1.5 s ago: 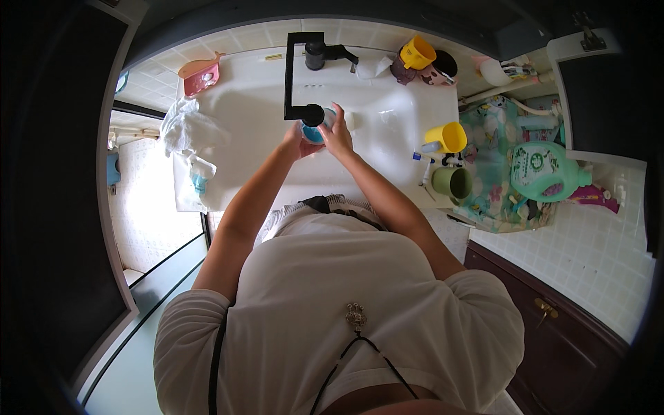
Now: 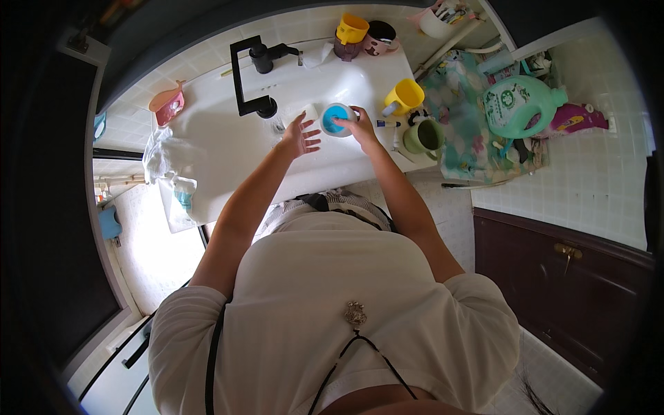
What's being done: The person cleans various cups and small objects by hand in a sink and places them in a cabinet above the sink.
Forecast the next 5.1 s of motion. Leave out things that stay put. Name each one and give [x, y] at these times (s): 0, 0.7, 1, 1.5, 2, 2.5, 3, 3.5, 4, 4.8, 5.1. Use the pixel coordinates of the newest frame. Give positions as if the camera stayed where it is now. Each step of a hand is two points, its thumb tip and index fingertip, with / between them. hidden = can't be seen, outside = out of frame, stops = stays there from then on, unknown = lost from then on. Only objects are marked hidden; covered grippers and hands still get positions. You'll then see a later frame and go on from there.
white jar with blue lid: [337, 119] [323, 97] [295, 41] outside outside stops
left hand: [304, 111]/[313, 121] [323, 98]/[317, 92] [298, 57]/[269, 26] outside outside outside [293, 41]/[296, 15] [329, 122]/[328, 100] [337, 113]/[340, 87] [347, 41]/[343, 35] [342, 36]/[341, 37]
right hand: [337, 116]/[348, 110] [334, 101]/[334, 100] [309, 52]/[314, 34] outside outside outside [299, 39]/[300, 14] [334, 120]/[332, 98] [344, 111]/[345, 90] [352, 47]/[346, 44] [345, 43]/[342, 41]

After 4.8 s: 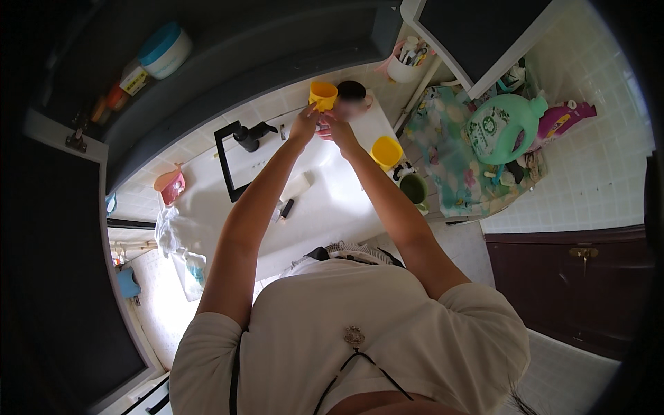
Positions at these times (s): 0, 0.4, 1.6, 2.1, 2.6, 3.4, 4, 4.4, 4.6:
yellow duck-face mug: [323, 96] [324, 93] [275, 197] [263, 195] [265, 200] [253, 201] [259, 198] [264, 199] [266, 199]
left hand: [319, 111]/[316, 105] [314, 107]/[315, 106] [267, 195]/[275, 204] [254, 185]/[270, 182] [266, 190]/[264, 186] [246, 187]/[265, 192] [249, 186]/[267, 181] [257, 196]/[268, 191] [257, 199]/[269, 194]
right hand: [325, 117]/[319, 114] [318, 114]/[315, 112] [278, 194]/[285, 177] [269, 188]/[268, 176] [268, 198]/[274, 186] [256, 189]/[259, 188] [267, 182]/[271, 179] [266, 194]/[267, 181] [267, 192]/[268, 185]

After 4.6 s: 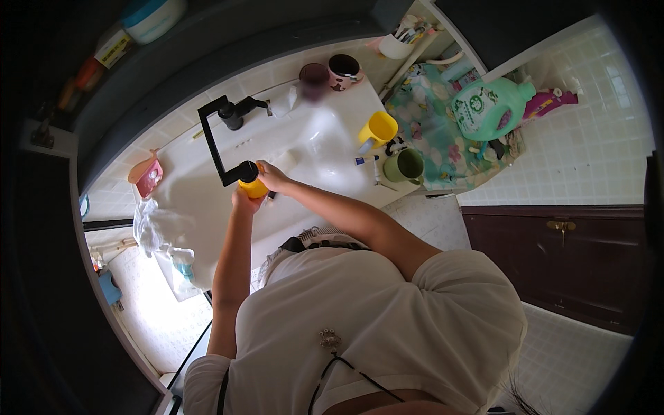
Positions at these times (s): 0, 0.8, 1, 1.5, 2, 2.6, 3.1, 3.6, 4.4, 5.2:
yellow duck-face mug: [253, 183] [252, 175] [255, 178] [253, 174] [264, 173] [286, 182] [310, 159] [295, 135] outside outside
left hand: [239, 184]/[250, 178] [239, 178]/[250, 167] [248, 174]/[254, 170] [240, 177]/[251, 181] [248, 179]/[261, 181] [273, 175]/[292, 182] [287, 160]/[299, 161] [272, 142]/[276, 129] [188, 17]/[195, 5] [213, 29]/[208, 7]
right hand: [249, 176]/[249, 169] [261, 166]/[254, 161] [262, 165]/[261, 165] [255, 175]/[255, 159] [265, 183]/[262, 160] [276, 182]/[292, 165] [310, 137]/[303, 154] [315, 116]/[307, 113] outside outside

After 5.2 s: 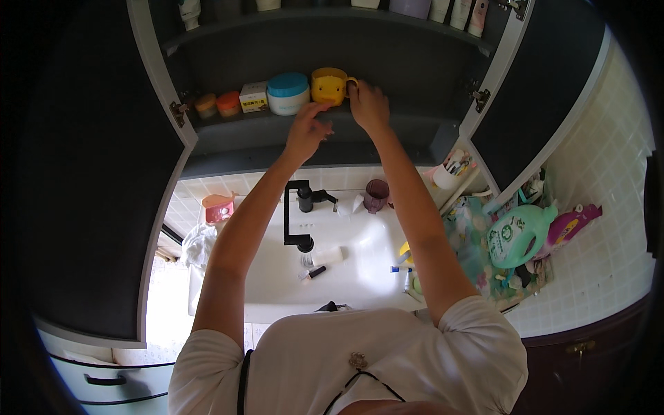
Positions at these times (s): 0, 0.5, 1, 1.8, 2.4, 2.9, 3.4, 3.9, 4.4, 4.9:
translucent purple ribbed mug: [376, 195] [376, 195] [376, 195] [374, 194] [367, 225] [325, 255] [311, 258] stops
left hand: [328, 125]/[330, 106] [336, 161]/[344, 138] [354, 242]/[358, 223] [366, 220]/[363, 201] [350, 251]/[354, 247] [328, 282]/[312, 257] [314, 275]/[304, 249] [299, 249]/[312, 257] [297, 245]/[304, 248] [293, 246]/[300, 247]
right hand: [354, 89]/[358, 89] [352, 151]/[354, 133] [357, 238]/[362, 223] [367, 212]/[371, 207] [367, 239]/[367, 245] [336, 256]/[336, 265] [327, 247]/[332, 257] [309, 255]/[320, 251] [315, 247]/[324, 240] [306, 255]/[325, 239]

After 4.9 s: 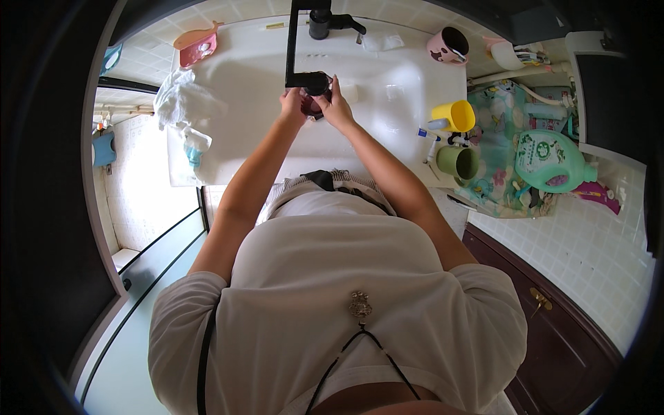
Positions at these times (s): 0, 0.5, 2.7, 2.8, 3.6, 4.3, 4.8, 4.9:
translucent purple ribbed mug: [314, 101] [312, 100] [313, 99] [313, 99] [330, 102] [316, 105] [321, 113] [327, 110]
left hand: [298, 81]/[307, 82] [296, 87]/[316, 87] [297, 81]/[316, 84] [296, 82]/[316, 85] [313, 93]/[329, 97] [297, 87]/[310, 93] [304, 94]/[314, 101] [307, 97]/[317, 103]
right hand: [315, 95]/[341, 76] [315, 98]/[323, 83] [341, 100]/[333, 104] [343, 100]/[335, 103] [348, 97]/[339, 96] [335, 104]/[338, 96] [345, 102]/[344, 110] [355, 102]/[351, 113]

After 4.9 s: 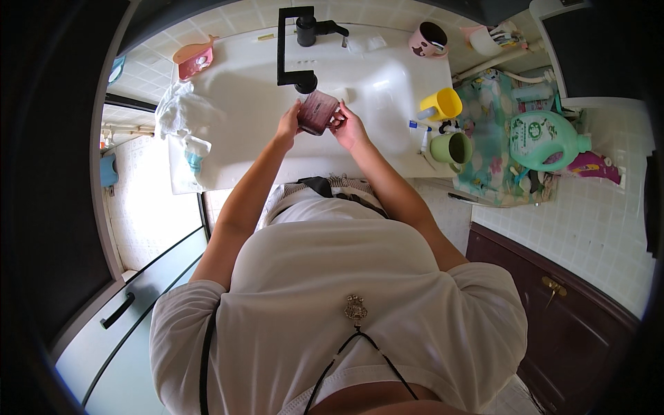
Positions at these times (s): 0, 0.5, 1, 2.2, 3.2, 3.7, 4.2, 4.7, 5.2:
translucent purple ribbed mug: [317, 112] [330, 122] [342, 125] outside outside outside hidden hidden hidden
yellow cup with gray handle: [441, 105] [441, 105] [441, 105] [441, 105] [441, 105] [441, 105] [441, 105] [447, 105] [391, 94]
left hand: [298, 102]/[308, 107] [310, 113]/[319, 119] [341, 109]/[344, 124] unknown
right hand: [344, 101]/[341, 112] [351, 119]/[348, 127] [366, 111]/[362, 125] unknown

